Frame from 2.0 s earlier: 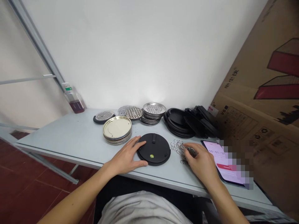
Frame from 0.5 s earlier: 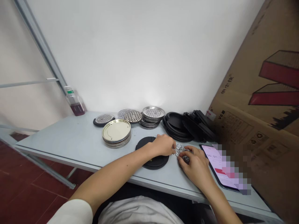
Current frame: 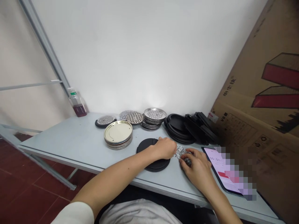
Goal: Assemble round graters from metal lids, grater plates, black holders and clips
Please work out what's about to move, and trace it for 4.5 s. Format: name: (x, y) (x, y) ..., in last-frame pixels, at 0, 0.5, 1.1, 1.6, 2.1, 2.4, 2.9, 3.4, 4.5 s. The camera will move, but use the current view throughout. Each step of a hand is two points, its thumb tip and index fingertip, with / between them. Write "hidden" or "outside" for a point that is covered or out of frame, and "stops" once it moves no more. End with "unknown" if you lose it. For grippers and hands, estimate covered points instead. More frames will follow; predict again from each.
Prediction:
left hand: (174, 150)/(174, 153) (176, 152)/(175, 154) (177, 157)/(177, 155) (178, 155)/(178, 156) (177, 153)/(178, 154) (177, 154)/(177, 156) (178, 153)/(178, 152) (176, 152)/(176, 153) (165, 144)/(166, 144)
right hand: (183, 159)/(181, 159) (182, 159)/(181, 159) (182, 158)/(181, 159) (183, 158)/(181, 159) (181, 158)/(181, 159) (182, 158)/(181, 159) (181, 158)/(180, 159) (182, 159)/(180, 160) (178, 148)/(175, 149)

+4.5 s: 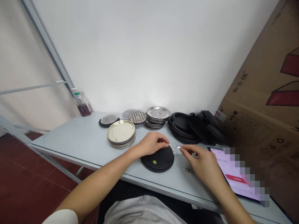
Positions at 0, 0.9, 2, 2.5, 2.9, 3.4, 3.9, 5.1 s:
small metal clip: (178, 148) (164, 147) (162, 145) (162, 143) (163, 143) (162, 144) (163, 145) (162, 148)
left hand: (169, 145)/(170, 144) (157, 146)/(160, 146) (162, 147)/(162, 146) (162, 147)/(162, 143) (160, 146)/(160, 145) (158, 146)/(162, 146) (160, 148)/(162, 145) (161, 151)/(165, 147)
right hand: (182, 149)/(180, 150) (168, 149)/(162, 148) (167, 148)/(163, 146) (167, 148)/(162, 143) (167, 147)/(163, 145) (167, 148)/(162, 147) (167, 148)/(163, 150) (166, 149)/(162, 154)

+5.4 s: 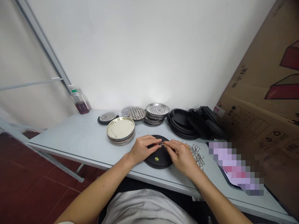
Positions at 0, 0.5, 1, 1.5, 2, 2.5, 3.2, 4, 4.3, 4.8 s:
round grater in black holder: (157, 152) (157, 152) (157, 152) (157, 152) (157, 152) (157, 152) (158, 154) (157, 160) stops
left hand: (160, 146)/(163, 141) (159, 143)/(163, 140) (157, 141)/(159, 139) (159, 143)/(162, 139) (158, 143)/(161, 141) (160, 142)/(162, 141) (160, 147)/(164, 148) (157, 140)/(160, 140) (155, 138)/(159, 138) (153, 139)/(157, 139)
right hand: (167, 145)/(161, 149) (165, 144)/(161, 144) (164, 145)/(158, 144) (163, 147)/(161, 141) (163, 146)/(159, 144) (164, 145)/(162, 145) (166, 149)/(163, 149) (166, 145)/(161, 143) (164, 141)/(159, 141) (162, 141)/(158, 141)

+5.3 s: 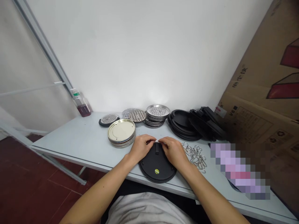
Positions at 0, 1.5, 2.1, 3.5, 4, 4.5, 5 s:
small metal clip: (157, 141) (158, 142) (159, 142) (161, 142) (161, 143) (164, 143) (166, 141)
left hand: (153, 141)/(157, 141) (154, 143)/(158, 143) (154, 143)/(159, 142) (157, 156)/(161, 153) (157, 156)/(161, 154) (156, 156)/(161, 154) (164, 172)/(163, 152)
right hand: (163, 143)/(157, 142) (163, 146)/(159, 147) (165, 145)/(161, 146) (167, 145)/(162, 142) (167, 145)/(163, 144) (170, 143)/(165, 141) (169, 141)/(165, 142)

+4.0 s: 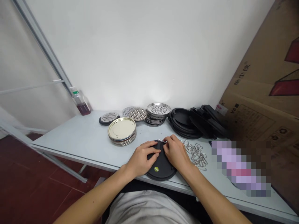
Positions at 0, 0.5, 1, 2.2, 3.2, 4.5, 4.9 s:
round grater in black holder: (159, 161) (159, 160) (160, 160) (154, 141) (164, 151) (162, 150) (162, 147)
small metal clip: (162, 141) (164, 141) (167, 139) (169, 125) hidden hidden hidden
left hand: (158, 154)/(162, 152) (157, 154)/(162, 152) (165, 170)/(164, 150) (153, 149)/(154, 134) (158, 173)/(151, 132) (155, 172)/(152, 133) (154, 166)/(147, 130)
right hand: (167, 143)/(163, 142) (171, 140)/(166, 139) (170, 139)/(166, 140) (170, 134)/(167, 127) (171, 135)/(169, 131) (171, 169)/(171, 133) (170, 165)/(173, 131)

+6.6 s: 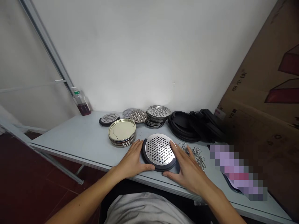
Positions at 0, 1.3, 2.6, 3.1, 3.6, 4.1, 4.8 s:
round grater in black holder: (159, 152) (159, 154) (161, 150) (151, 137) (109, 108) (112, 116) (112, 115)
left hand: (154, 170)/(147, 140) (154, 173)/(152, 146) (156, 171)/(152, 143) (146, 155)/(143, 139) (109, 114)/(105, 108) (109, 121)/(106, 117) (112, 125)/(112, 126)
right hand: (166, 172)/(171, 141) (165, 171)/(167, 146) (169, 167)/(170, 145) (167, 166)/(171, 143) (167, 167)/(166, 153) stops

